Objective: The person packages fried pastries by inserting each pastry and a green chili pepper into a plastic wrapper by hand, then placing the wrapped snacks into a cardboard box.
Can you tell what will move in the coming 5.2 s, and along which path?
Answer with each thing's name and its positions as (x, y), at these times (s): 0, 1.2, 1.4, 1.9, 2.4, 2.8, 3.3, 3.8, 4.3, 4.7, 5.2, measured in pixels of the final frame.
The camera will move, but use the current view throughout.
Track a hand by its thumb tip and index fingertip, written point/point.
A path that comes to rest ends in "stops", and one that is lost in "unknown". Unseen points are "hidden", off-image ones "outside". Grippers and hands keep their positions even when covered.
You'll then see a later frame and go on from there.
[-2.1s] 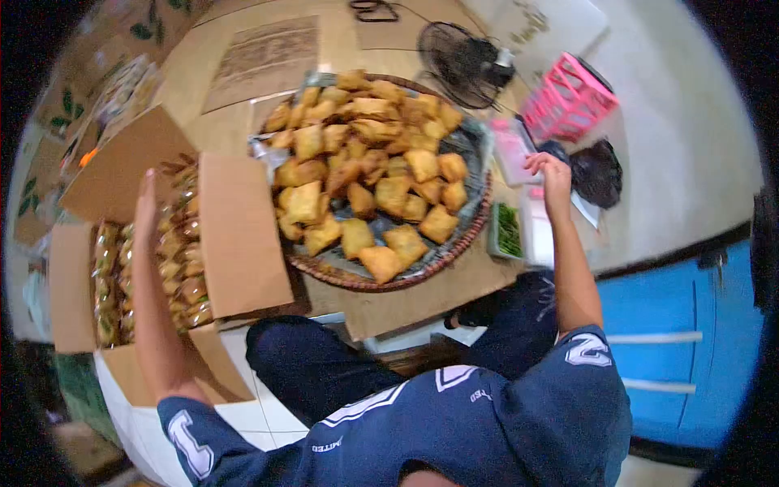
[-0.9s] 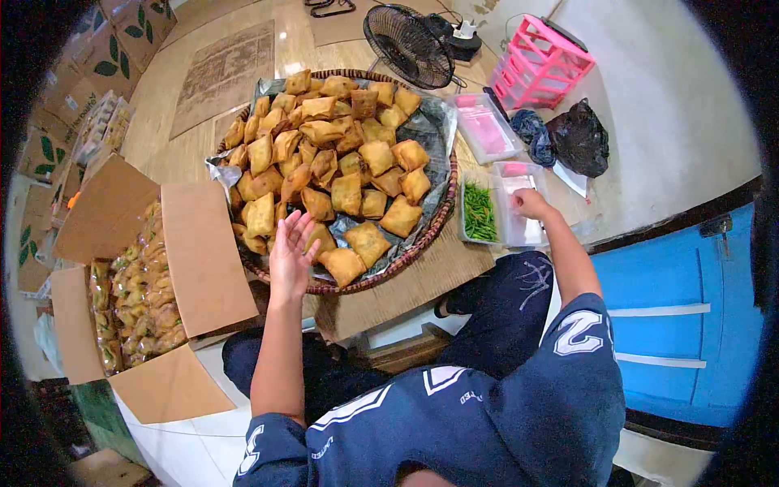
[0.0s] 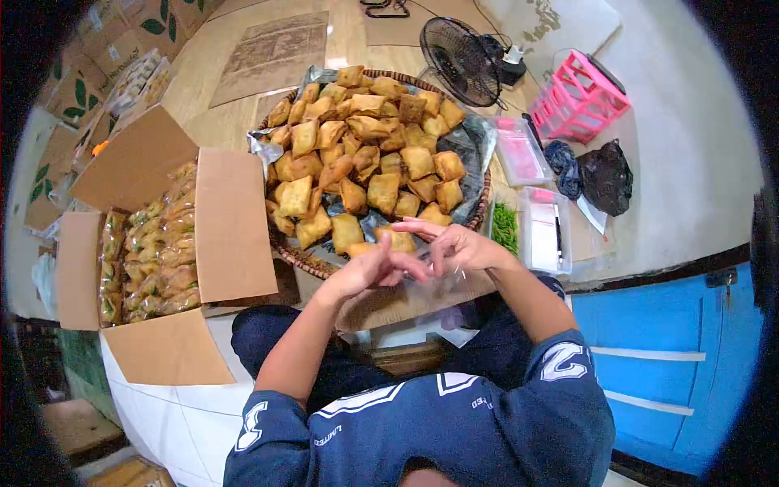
square fried pastry: (347, 233) (360, 223) (384, 188) (371, 218) (366, 226) (347, 198) (350, 196) (371, 205) (386, 201) (392, 198) (380, 213)
clear plastic wrapper: (436, 278) hidden hidden hidden hidden (335, 231) (348, 241) (350, 261) (361, 267) (369, 261) (382, 265)
left hand: (385, 231)/(422, 271) (291, 223)/(296, 206) (322, 231)/(324, 215) (330, 238)/(342, 230) (342, 231)/(354, 225) (326, 209)/(327, 194) (326, 207)/(327, 203) (343, 215)/(347, 211) (374, 232)/(368, 219) (371, 228)/(361, 218) (373, 245)/(376, 250)
right hand: (441, 277)/(445, 275) (351, 215)/(365, 202) (384, 169)/(383, 177) (375, 197)/(373, 208) (339, 211)/(365, 207) (329, 172)/(340, 174) (353, 232)/(371, 215) (365, 224)/(373, 193) (380, 218)/(394, 189) (384, 216)/(396, 181) (379, 231)/(381, 201)

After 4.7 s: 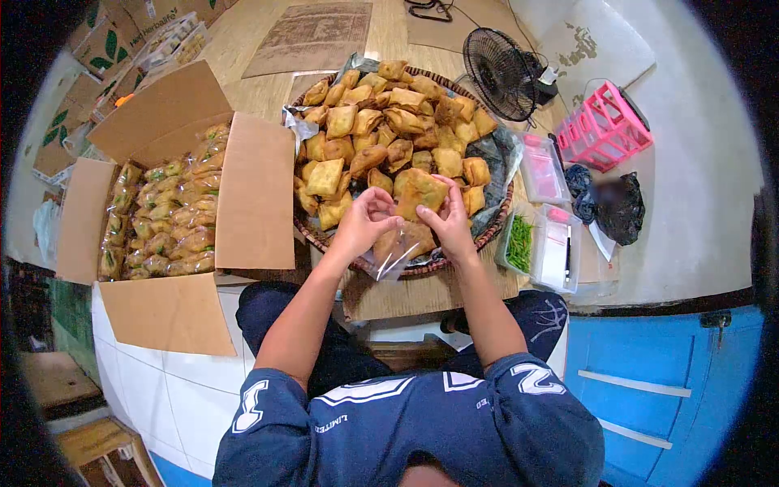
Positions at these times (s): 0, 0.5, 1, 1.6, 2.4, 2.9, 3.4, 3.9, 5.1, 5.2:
square fried pastry: (420, 194) (408, 206) (422, 220) (423, 222) (425, 224) (424, 203) (406, 230) (402, 205) (400, 215) (399, 217)
clear plastic wrapper: (396, 250) (407, 255) (393, 240) (412, 245) (392, 214) (397, 229) (397, 243) (401, 226) (397, 236) (397, 236)
left hand: (402, 218)/(393, 207) (401, 235)/(402, 240) (386, 218)/(392, 227) (397, 233)/(408, 227) (380, 221)/(388, 203) (391, 229)/(398, 212) (386, 234)/(397, 221) (385, 214)/(393, 201) (406, 216)/(398, 193) (402, 211)/(397, 197)
right hand: (417, 208)/(433, 177) (411, 221)/(418, 193) (424, 211)/(430, 204) (421, 202)/(404, 193) (426, 231)/(444, 237) (436, 217)/(450, 199) (426, 241)/(423, 220) (415, 201)/(415, 183) (424, 202)/(431, 200) (422, 203)/(429, 198)

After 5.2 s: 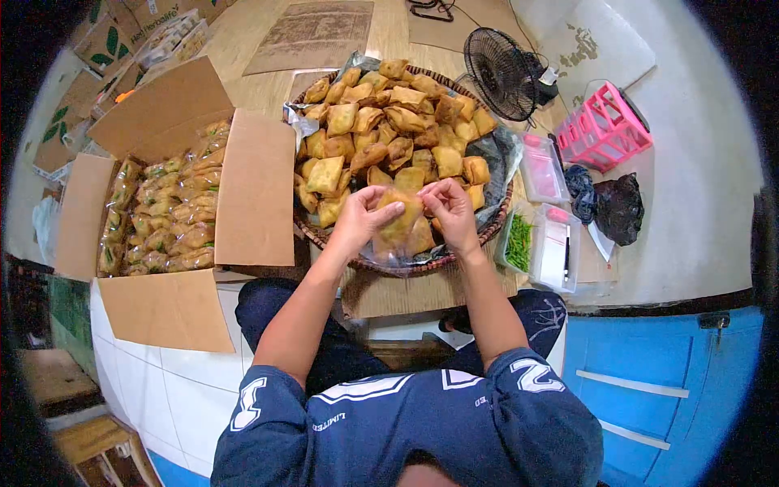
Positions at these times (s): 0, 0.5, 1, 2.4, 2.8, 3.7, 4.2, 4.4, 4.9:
square fried pastry: (399, 214) (402, 220) (405, 225) (399, 229) (385, 199) (418, 239) (417, 247) (410, 229) (404, 244)
clear plastic wrapper: (397, 234) (400, 235) (402, 230) (402, 221) (385, 191) (425, 229) (418, 242) (415, 219) (405, 240)
green chili pepper: hidden hidden hidden hidden hidden (466, 197) (423, 240) (419, 226) (406, 246)
left hand: (402, 208)/(397, 194) (396, 220)/(394, 220) (400, 219)/(397, 211) (403, 224)/(400, 201) (374, 185)/(378, 182) (419, 233)/(427, 211) (417, 229)/(423, 217) (415, 220)/(413, 204) (410, 210)/(410, 213)
right hand: (422, 200)/(429, 196) (416, 210)/(421, 196) (418, 205)/(420, 203) (424, 187)/(422, 186) (536, 206)/(537, 205) (481, 196)/(479, 191) (454, 200)/(441, 217) (445, 209)/(442, 205) (426, 223)/(434, 216)

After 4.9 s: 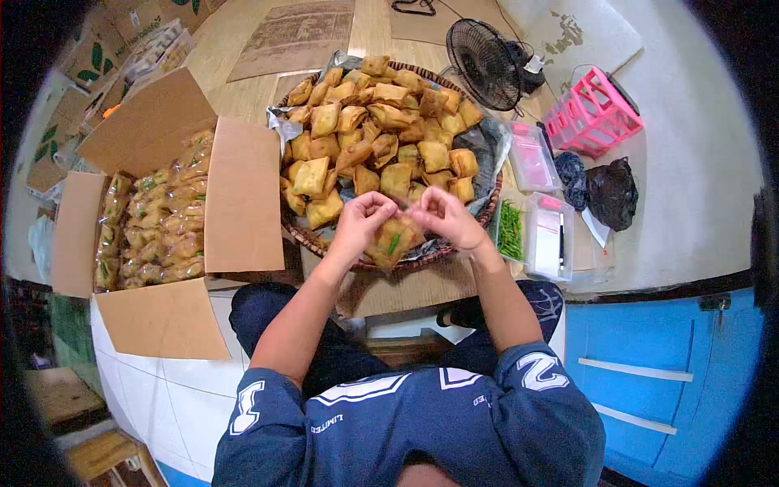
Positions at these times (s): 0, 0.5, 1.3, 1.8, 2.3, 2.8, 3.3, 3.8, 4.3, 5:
square fried pastry: (391, 241) (392, 250) (375, 242) (356, 249) (287, 308) (274, 313) (243, 304) (146, 167) (162, 149) (166, 148)
clear plastic wrapper: (392, 237) (392, 247) (375, 241) (357, 245) (287, 308) (273, 314) (243, 303) (146, 167) (162, 149) (166, 148)
green chili pepper: (393, 243) (392, 255) (371, 238) (353, 246) hidden hidden hidden hidden hidden hidden
left hand: (395, 207)/(396, 210) (403, 218)/(399, 226) (366, 189)/(369, 201) (346, 192)/(347, 205) (260, 299)/(263, 303) (263, 340)/(258, 340) (246, 323)/(238, 299) (144, 171)/(139, 157) (160, 155)/(144, 141) (240, 143)/(218, 107)
right hand: (412, 219)/(420, 212) (410, 210)/(408, 215) (554, 336)/(555, 333) (424, 269)/(430, 253) (298, 298)/(303, 301) (290, 324)/(293, 315) (312, 349)/(300, 333) (563, 214)/(562, 217) (547, 241)/(548, 232) (565, 228)/(567, 226)

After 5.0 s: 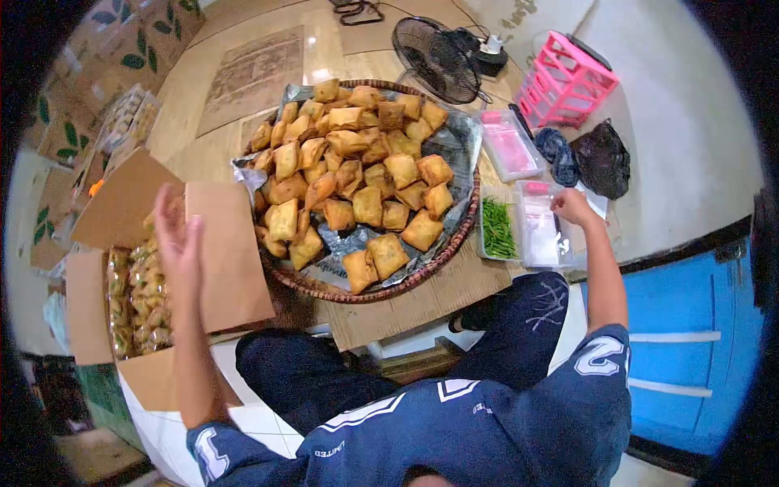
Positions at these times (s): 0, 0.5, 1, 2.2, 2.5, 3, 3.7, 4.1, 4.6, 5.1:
square fried pastry: (348, 141) (348, 141) (348, 141) (345, 139) (351, 213) (355, 237) (354, 223) (353, 225) (355, 240) (355, 258)
clear plastic wrapper: (543, 225) (417, 295) (314, 229) (339, 241) (344, 245) (348, 258) (346, 274) (349, 267) (349, 244) (350, 251)
left hand: (196, 219)/(169, 190) (346, 235)/(398, 250) (295, 249)/(301, 224) (327, 254)/(337, 234) (330, 250)/(334, 232) (336, 244)/(346, 232) (349, 246)/(352, 231) (346, 244)/(348, 230) (347, 253)/(341, 224) (346, 247)/(339, 224)
right hand: (556, 213)/(557, 210) (427, 280)/(429, 277) (376, 213)/(369, 190) (345, 138)/(358, 128) (357, 190)/(355, 195) (346, 250)/(347, 224) (354, 234)/(352, 206) (358, 232)/(356, 219) (360, 222)/(366, 219) (355, 215)/(362, 214)

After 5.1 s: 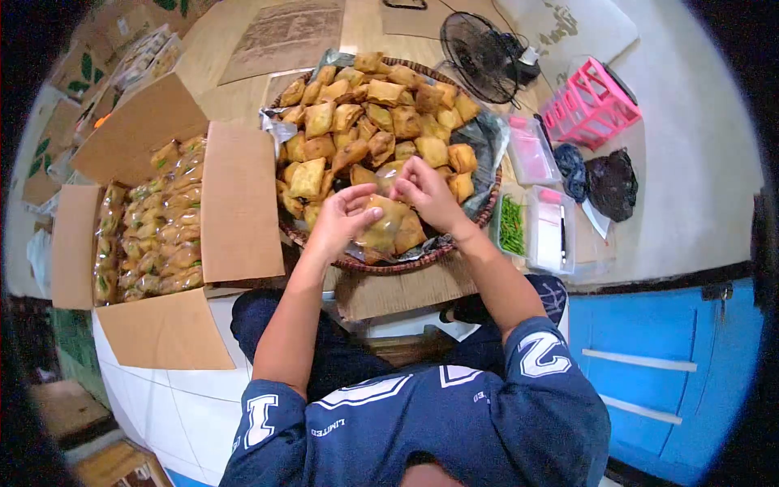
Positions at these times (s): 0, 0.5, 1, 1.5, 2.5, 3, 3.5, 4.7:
square fried pastry: (382, 225) (382, 221) (399, 222) (416, 250) (404, 233) (406, 250) (383, 238) (367, 249)
clear plastic wrapper: (383, 217) (384, 210) (402, 210) (422, 245) (406, 223) (405, 250) (385, 229) (370, 243)
green chili pepper: hidden hidden (525, 210) (431, 217) (410, 230) (403, 259) (380, 235) hidden
left hand: (382, 211)/(375, 188) (376, 197)/(388, 200) (401, 227)/(401, 202) (414, 255)/(424, 229) (402, 214)/(404, 209) (408, 227)/(405, 230) (374, 192)/(376, 203) (351, 197)/(350, 210)
right hand: (396, 181)/(403, 182) (495, 185)/(501, 186) (529, 208)/(531, 206) (437, 202)/(434, 203) (427, 221)/(431, 219) (412, 213)/(414, 202) (464, 192)/(461, 193) (427, 285)/(439, 263)

